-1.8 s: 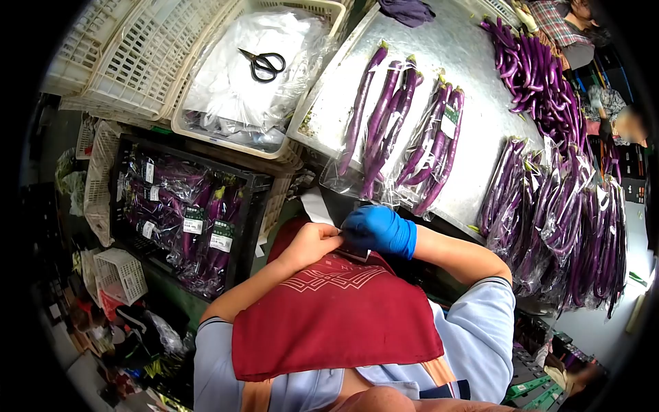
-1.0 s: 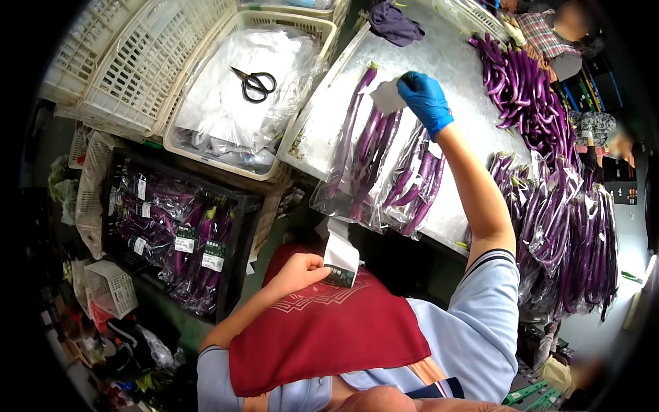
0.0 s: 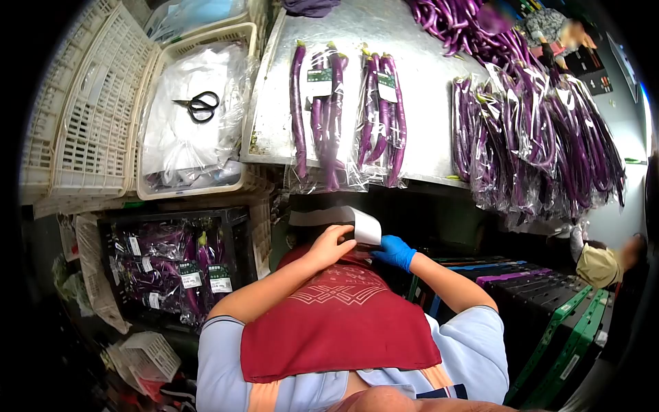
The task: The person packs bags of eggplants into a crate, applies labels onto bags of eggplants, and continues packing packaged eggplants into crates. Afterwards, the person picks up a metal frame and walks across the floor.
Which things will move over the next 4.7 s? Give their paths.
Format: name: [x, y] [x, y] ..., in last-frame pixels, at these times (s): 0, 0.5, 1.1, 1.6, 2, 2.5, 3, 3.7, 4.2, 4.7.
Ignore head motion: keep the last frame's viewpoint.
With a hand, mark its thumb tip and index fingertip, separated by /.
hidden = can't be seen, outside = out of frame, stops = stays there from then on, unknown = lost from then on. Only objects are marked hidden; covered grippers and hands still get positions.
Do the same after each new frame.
clear bag of eggplants: [320, 115] [320, 115] [320, 115] [320, 115] [320, 115] [320, 115] [320, 115] [198, 176] [170, 305] [158, 306]
clear bag of eggplants: [381, 115] [381, 115] [381, 115] [381, 115] [381, 115] [381, 115] [381, 115] [247, 135] [138, 276] [142, 279]
clear bag of eggplants: [157, 243] [157, 243] [157, 243] [144, 235] [144, 239] [154, 239] stops
green and white label: [319, 82] [319, 82] [319, 82] [319, 82] [319, 82] [319, 82] [319, 82] [181, 159] [146, 311] [142, 309]
left hand: [353, 241]/[353, 233] [293, 238]/[298, 230] [201, 294]/[184, 290] [145, 240]/[139, 243] [142, 239]/[141, 241] [143, 245]/[142, 247] [274, 119]/[271, 121] [202, 195]/[195, 172] [158, 310]/[156, 308] [153, 297]/[141, 301]
right hand: [370, 257]/[368, 247] [383, 263]/[385, 259] [256, 268]/[248, 268] [245, 282]/[238, 279] [248, 285]/[241, 282] [253, 282]/[239, 274] [403, 114]/[400, 120] [263, 147]/[250, 135] [139, 276]/[136, 271] [152, 283]/[139, 278]

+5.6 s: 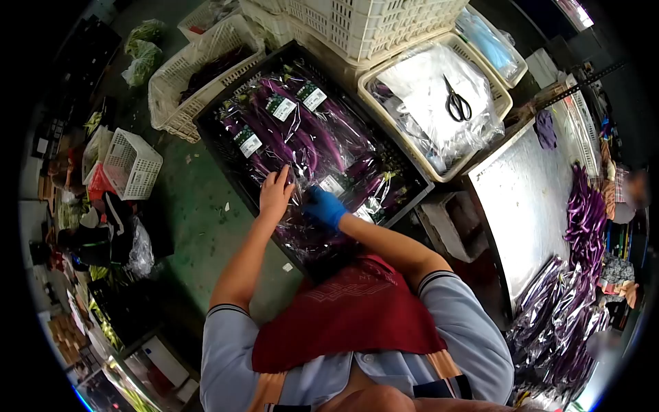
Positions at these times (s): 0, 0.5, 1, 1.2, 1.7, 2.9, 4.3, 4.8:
left hand: [291, 185]/[284, 166] [283, 234]/[277, 223] [325, 234]/[325, 208] [339, 248]/[339, 215] [286, 169]/[280, 148] [292, 193]/[295, 168] [319, 229]/[340, 220] [280, 182]/[293, 160]
right hand: [305, 206]/[307, 195] [361, 209]/[365, 198] [369, 198]/[369, 174] [366, 196]/[364, 173] [392, 191]/[402, 170] [376, 225]/[386, 220] [375, 226]/[380, 224] [376, 225]/[380, 224]

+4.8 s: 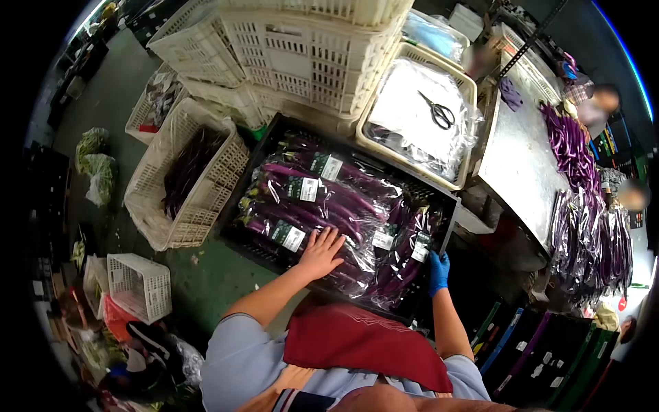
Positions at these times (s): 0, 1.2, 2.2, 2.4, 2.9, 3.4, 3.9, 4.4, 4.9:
left hand: [341, 260]/[344, 236] [323, 224]/[320, 204] [319, 225]/[317, 207] [319, 225]/[316, 207] [390, 287]/[399, 269] [383, 300]/[385, 286] [393, 306]/[392, 299] [385, 305]/[389, 298] [392, 310]/[386, 304]
right hand: [431, 252]/[432, 250] [430, 251]/[429, 247] [411, 266]/[430, 251] [414, 269]/[430, 254] [418, 263]/[435, 249] [421, 268]/[436, 254] stops

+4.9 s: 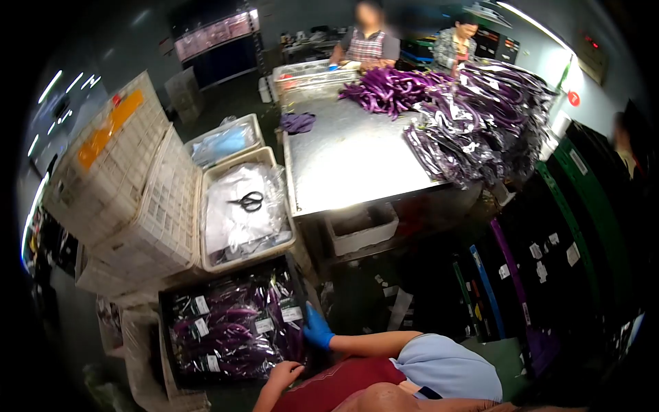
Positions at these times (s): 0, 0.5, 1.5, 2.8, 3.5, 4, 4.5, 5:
black plastic crate: [237, 324] [237, 324] [229, 330] [221, 403] [238, 377] [254, 312] [247, 324] [254, 324]
clear bag of eggplants: [223, 301] [223, 301] [223, 301] [223, 301] [223, 301] [223, 301] [223, 301] [248, 300]
left hand: [303, 369]/[300, 367] [207, 361]/[207, 356] [169, 336]/[167, 342] outside [175, 409]/outside [179, 323]/[180, 333] [187, 335]/[188, 339] [195, 326]/[193, 320]
right hand: [306, 323]/[308, 303] [305, 326]/[303, 303] [301, 303]/[304, 306] [213, 340]/[215, 343] [285, 331]/[287, 331] [322, 292]/[325, 295] [316, 282]/[317, 276] [216, 301]/[223, 296]

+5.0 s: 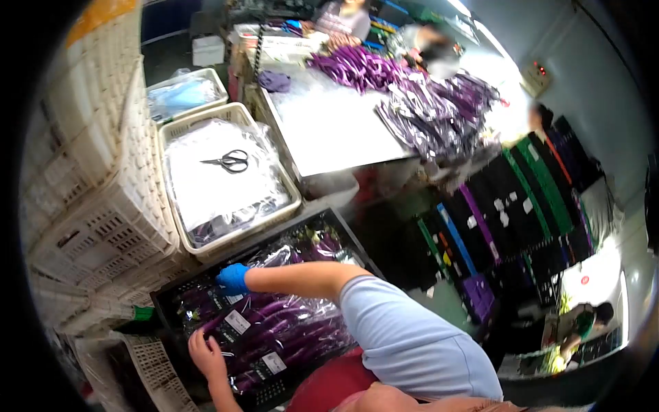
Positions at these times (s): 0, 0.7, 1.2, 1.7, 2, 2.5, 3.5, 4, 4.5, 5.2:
clear bag of eggplants: [263, 317] [253, 317] [255, 322] [244, 313] [244, 283] [241, 254] [246, 210] stops
clear bag of eggplants: [252, 283] [246, 288] [244, 290] [252, 222] [246, 192] [250, 186] stops
left hand: [209, 339]/[201, 330] [205, 338]/[188, 329] [205, 346]/[195, 341] [200, 348]/[186, 336] [192, 298]/[179, 283] [196, 253]/[190, 242] [233, 335]/[223, 321] [230, 338]/[220, 323] stops
right hand: [222, 294]/[226, 285] [251, 285]/[247, 277] [247, 283]/[242, 278] [286, 210]/[271, 203] [258, 191]/[252, 185] [284, 242]/[257, 229] [257, 201]/[255, 192] [280, 245]/[275, 236] [286, 268]/[280, 261] [279, 310]/[274, 306]

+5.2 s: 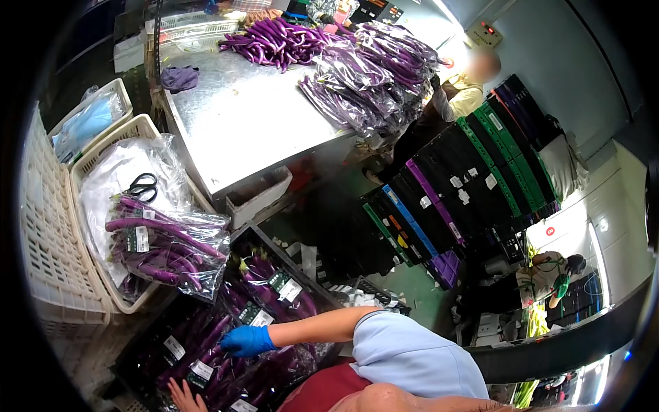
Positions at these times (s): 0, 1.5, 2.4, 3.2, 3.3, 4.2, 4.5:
clear bag of eggplants: [264, 386] [264, 386] [256, 395] [204, 338] [201, 319] [214, 246] [223, 253]
green and white label: [242, 406] [242, 406] hidden [209, 366] [205, 356] [216, 286] [224, 290]
left hand: [199, 393]/[182, 379] outside outside outside outside outside [218, 405]/[200, 392]
right hand: [231, 355]/[225, 351] [241, 382]/[236, 374] [262, 400]/[242, 395] [240, 372]/[218, 361] [237, 365]/[214, 351] [256, 310]/[232, 282] [264, 315]/[236, 280]

